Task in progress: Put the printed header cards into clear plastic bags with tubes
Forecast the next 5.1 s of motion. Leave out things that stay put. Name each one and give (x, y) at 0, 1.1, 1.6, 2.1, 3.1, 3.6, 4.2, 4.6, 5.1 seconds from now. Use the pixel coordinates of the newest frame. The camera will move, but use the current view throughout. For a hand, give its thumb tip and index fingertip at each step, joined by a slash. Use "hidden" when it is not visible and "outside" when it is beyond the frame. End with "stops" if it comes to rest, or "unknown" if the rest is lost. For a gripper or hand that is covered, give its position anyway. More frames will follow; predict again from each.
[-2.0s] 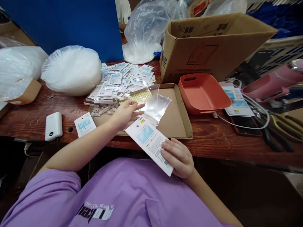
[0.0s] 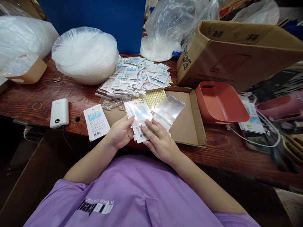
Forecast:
printed header card: (141, 120) (139, 75) (131, 73) stops
printed header card: (97, 122) (97, 122) (97, 122) (88, 128) (190, 149) (172, 152) (154, 140) (147, 130) (141, 125)
clear plastic bag: (138, 115) (139, 79) (130, 75) stops
clear plastic bag: (169, 111) (169, 111) (169, 111) (169, 111) (162, 107) (158, 104) (135, 113) (140, 115) (139, 109)
left hand: (136, 117)/(143, 110) (155, 96)/(159, 83) (104, 100)/(107, 97) (94, 121)/(96, 113) unknown
right hand: (145, 140)/(142, 126) (155, 116)/(162, 101) (109, 138)/(103, 127) (103, 140)/(99, 136) (195, 162)/(198, 160) (185, 166)/(182, 166) (168, 155)/(163, 153) (158, 147)/(150, 140) (147, 147)/(141, 141)

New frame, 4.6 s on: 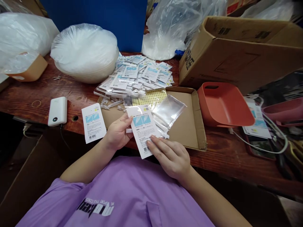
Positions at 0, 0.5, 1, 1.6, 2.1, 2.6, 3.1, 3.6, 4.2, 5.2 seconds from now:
printed header card: (144, 131) (139, 125) (138, 102) (124, 73) stops
printed header card: (94, 122) (94, 122) (94, 122) (94, 122) (93, 129) (162, 134) (168, 127) (164, 128) (138, 128) (129, 114)
clear plastic bag: (138, 115) (136, 109) (138, 105) (124, 75) stops
clear plastic bag: (169, 112) (169, 112) (169, 112) (169, 112) (169, 112) (169, 112) (169, 106) (151, 102) (132, 111) (128, 114)
left hand: (134, 118)/(140, 112) (132, 137)/(137, 120) (129, 133)/(134, 113) (91, 124)/(90, 116) (89, 122)/(89, 115) (148, 111)/(146, 113) (161, 108)/(157, 107) (153, 102)/(151, 101) (127, 121)/(135, 118) (124, 132)/(127, 119)
right hand: (154, 149)/(146, 141) (143, 149)/(137, 143) (131, 122)/(142, 99) (100, 140)/(95, 125) (104, 143)/(97, 139) (175, 150)/(169, 144) (180, 144)/(171, 137) (172, 148)/(166, 143) (146, 149)/(135, 142) (127, 132)/(126, 116)

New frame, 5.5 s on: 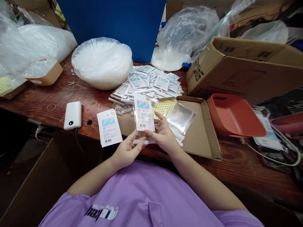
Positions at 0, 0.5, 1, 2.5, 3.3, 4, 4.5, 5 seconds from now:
printed header card: (144, 113) (135, 81) stops
printed header card: (109, 127) (109, 127) (110, 131) (234, 142) (164, 143) (155, 142) (146, 138) (143, 139)
clear plastic bag: (144, 117) (135, 83) stops
clear plastic bag: (180, 119) (180, 119) (180, 119) (181, 108) (136, 113) (124, 115) (127, 115) (129, 111)
left hand: (145, 142)/(143, 126) (108, 129)/(108, 120) (106, 128)/(105, 121) (176, 109)/(172, 111) (134, 117)/(140, 114) (123, 120)/(128, 114) (134, 127)/(140, 120) (152, 142)/(147, 131)
right hand: (145, 131)/(153, 112) (125, 116)/(127, 100) (116, 145)/(114, 144) (231, 155)/(241, 150) (180, 157)/(177, 158) (171, 151)/(169, 152) (158, 156)/(150, 152) (155, 159)/(148, 155)

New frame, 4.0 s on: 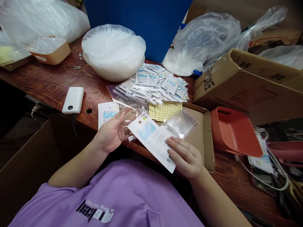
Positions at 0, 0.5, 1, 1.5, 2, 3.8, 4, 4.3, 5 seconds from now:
printed header card: (153, 141) (145, 135) (142, 136) (146, 118) (140, 89) (139, 87) stops
printed header card: (108, 115) (108, 115) (108, 115) (108, 115) (108, 115) (189, 144) (191, 144) (197, 142) (163, 134)
clear plastic bag: (127, 108) (130, 109) (133, 105) (146, 120) (139, 93) (138, 90) stops
clear plastic bag: (180, 125) (180, 125) (180, 125) (180, 125) (180, 125) (191, 123) (193, 122) (196, 110) (163, 115)
left hand: (125, 113)/(131, 108) (136, 122)/(143, 117) (151, 141)/(148, 129) (149, 142)/(153, 131) (122, 130)/(125, 117) (179, 127)/(171, 121) (179, 122)/(176, 119) (180, 113)/(183, 116) (150, 122)/(152, 106)
right hand: (168, 153)/(165, 153) (154, 156)/(147, 151) (150, 158)/(145, 153) (148, 139)/(158, 122) (136, 104)/(147, 88) (196, 162)/(188, 152) (192, 160)/(185, 151) (192, 160)/(190, 151) (163, 157)/(163, 149)

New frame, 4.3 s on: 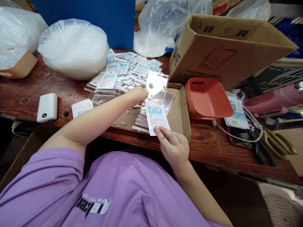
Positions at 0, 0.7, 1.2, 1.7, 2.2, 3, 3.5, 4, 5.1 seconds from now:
printed header card: (157, 117) (113, 116) (99, 114) (104, 96) (107, 78) (89, 86) (89, 86) (89, 86) hidden
printed header card: (83, 109) (83, 109) (83, 109) (83, 109) (83, 109) (80, 120) (71, 138) (79, 128) (87, 85)
clear plastic bag: (156, 88) (110, 100) (106, 100) (105, 99) (108, 82) (90, 89) (90, 89) (90, 89) hidden
clear plastic bag: hidden hidden hidden (106, 129) (84, 120) (30, 118) (52, 105) (54, 107) (83, 89)
left hand: (149, 95)/(151, 97) (108, 109)/(111, 94) (113, 116)/(112, 100) (106, 124)/(110, 112) (83, 125)/(83, 110) (36, 124)/(27, 112) (45, 115)/(54, 104) (46, 114)/(58, 105) (77, 120)/(78, 103)
right hand: (162, 134)/(155, 127) (129, 138)/(118, 130) (118, 138)/(105, 128) (111, 119)/(118, 95) (110, 83)/(116, 75) (89, 135)/(85, 131) (87, 153)/(88, 155) (97, 139)/(90, 138) (92, 106)/(96, 80)

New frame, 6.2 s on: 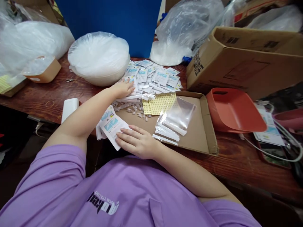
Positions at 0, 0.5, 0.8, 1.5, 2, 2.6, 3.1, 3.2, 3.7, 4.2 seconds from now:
printed header card: (115, 129) (188, 138) (196, 131) (182, 121) (196, 111) (155, 108) (142, 77) (139, 80) stops
printed header card: hidden (110, 120) (110, 120) (110, 120) (110, 120) (110, 120) (110, 120) (110, 120) (110, 127) (143, 142)
clear plastic bag: (180, 115) (185, 112) (187, 110) (182, 111) (181, 110) (155, 109) (141, 81) stops
left hand: (135, 89)/(134, 81) (189, 116)/(177, 107) (188, 116)/(174, 104) (185, 116)/(173, 103) (187, 96)/(183, 98) (159, 123)/(161, 114) (133, 99)/(135, 91) (120, 93)/(121, 88) (132, 102)/(134, 101) (186, 120)/(168, 113)
right hand: (127, 145)/(119, 142) (203, 157)/(195, 149) (206, 148)/(196, 140) (172, 130)/(168, 121) (195, 128)/(193, 117) (152, 128)/(145, 117) (139, 89)/(142, 75) (135, 87)/(140, 73) (115, 137)/(112, 132) (153, 159)/(144, 155)

